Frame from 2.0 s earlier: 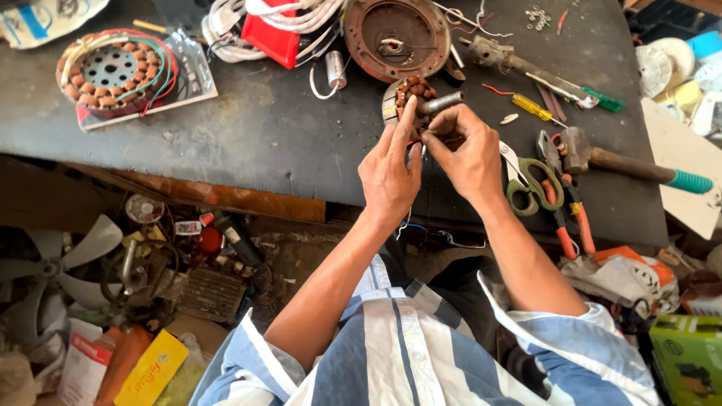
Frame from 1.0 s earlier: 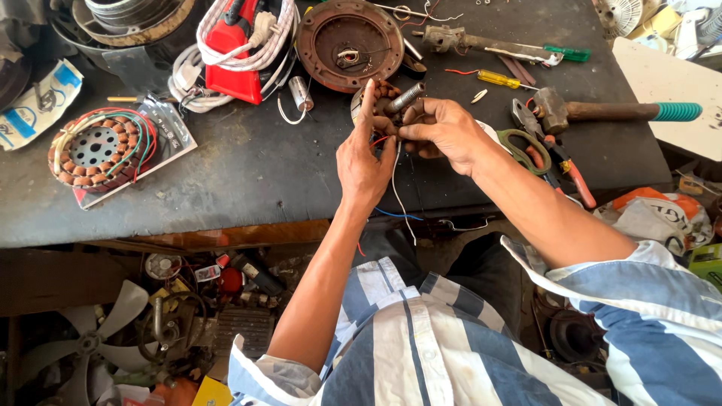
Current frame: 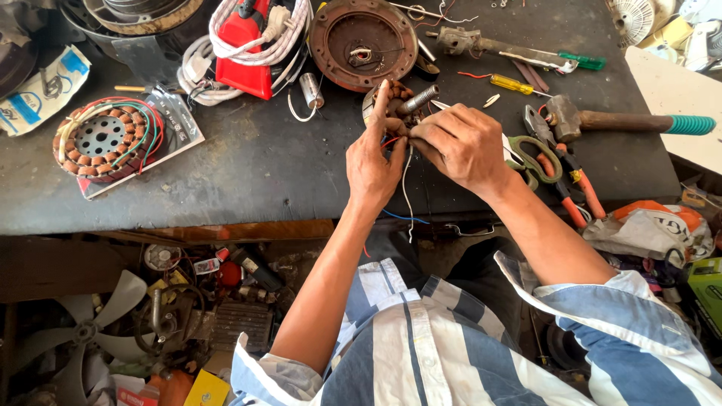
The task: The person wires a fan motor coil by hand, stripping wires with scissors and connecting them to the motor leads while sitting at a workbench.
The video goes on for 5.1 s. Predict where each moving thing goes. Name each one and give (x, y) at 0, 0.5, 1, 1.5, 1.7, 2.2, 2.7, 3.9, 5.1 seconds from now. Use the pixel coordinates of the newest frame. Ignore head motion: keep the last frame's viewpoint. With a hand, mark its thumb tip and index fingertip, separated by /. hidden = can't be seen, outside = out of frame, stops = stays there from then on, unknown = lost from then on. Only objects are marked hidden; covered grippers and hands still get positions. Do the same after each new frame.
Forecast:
right hand: (412, 142)/(419, 132) (415, 133)/(414, 141) (415, 141)/(420, 128) (419, 131)/(415, 142) (428, 133)/(430, 122) (419, 138)/(422, 131) (417, 142)/(420, 129) (419, 131)/(422, 148) (420, 144)/(423, 133)

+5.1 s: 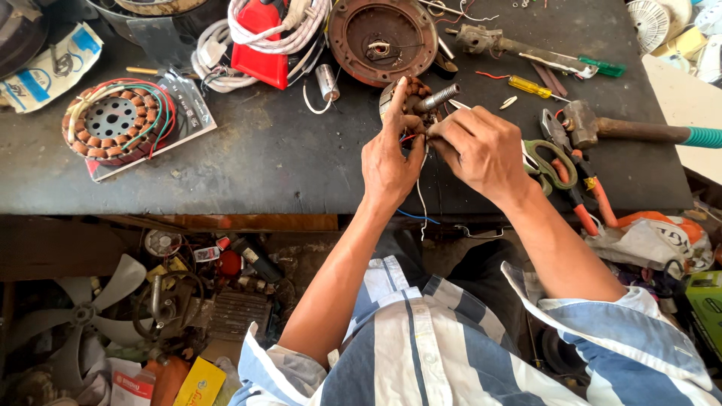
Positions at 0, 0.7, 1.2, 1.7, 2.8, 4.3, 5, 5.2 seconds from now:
copper-wound motor stator with steel shaft: (406, 104) (405, 103) (405, 103) (405, 102) (404, 102) (415, 109) (420, 108) (425, 111)
white lead wire: (419, 186) (419, 185) (417, 186) (418, 183) (417, 184) (430, 188) (430, 195) (433, 199)
left hand: (417, 140)/(396, 79) (419, 139)/(396, 78) (417, 140)/(394, 79) (416, 138)/(396, 79) (416, 137)/(394, 78) (397, 119)/(392, 72) (408, 126)/(399, 71) (410, 129)/(408, 74)
right hand: (433, 143)/(437, 132) (443, 137)/(448, 126) (431, 134)/(434, 130) (434, 139)/(439, 124) (427, 137)/(434, 129) (431, 125)/(433, 110) (432, 141)/(435, 136) (432, 134)/(436, 133)

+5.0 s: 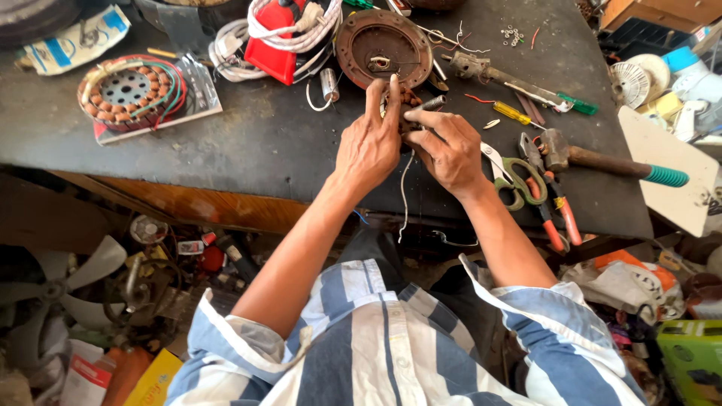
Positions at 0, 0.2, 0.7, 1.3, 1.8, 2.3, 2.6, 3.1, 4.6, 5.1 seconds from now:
left hand: (391, 128)/(387, 75) (393, 131)/(396, 79) (397, 138)/(406, 79) (399, 129)/(400, 73) (403, 133)/(408, 68) (405, 135)/(402, 69) (405, 135)/(401, 68) (404, 133)/(392, 62) (405, 132)/(389, 58) (405, 130)/(385, 55)
right hand: (410, 142)/(412, 136) (410, 136)/(413, 133) (413, 134)/(414, 128) (415, 128)/(417, 124) (413, 127)/(415, 123) (416, 125)/(420, 120) (420, 123)/(424, 121) (414, 137)/(420, 118) (414, 130)/(422, 124) (421, 126)/(424, 115)

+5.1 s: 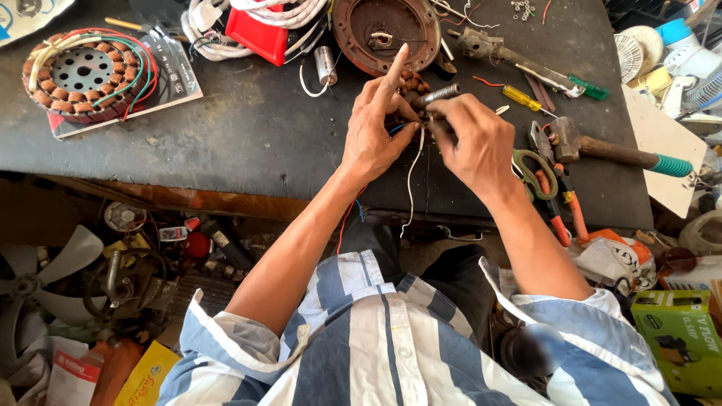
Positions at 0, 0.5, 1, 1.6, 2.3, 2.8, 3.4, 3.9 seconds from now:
right hand: (432, 122)/(435, 110) (426, 123)/(422, 131) (422, 127)/(430, 118) (428, 127)/(435, 114) (436, 123)/(442, 113) (426, 123)/(422, 126) (425, 126)/(431, 120) (434, 122)/(441, 113)

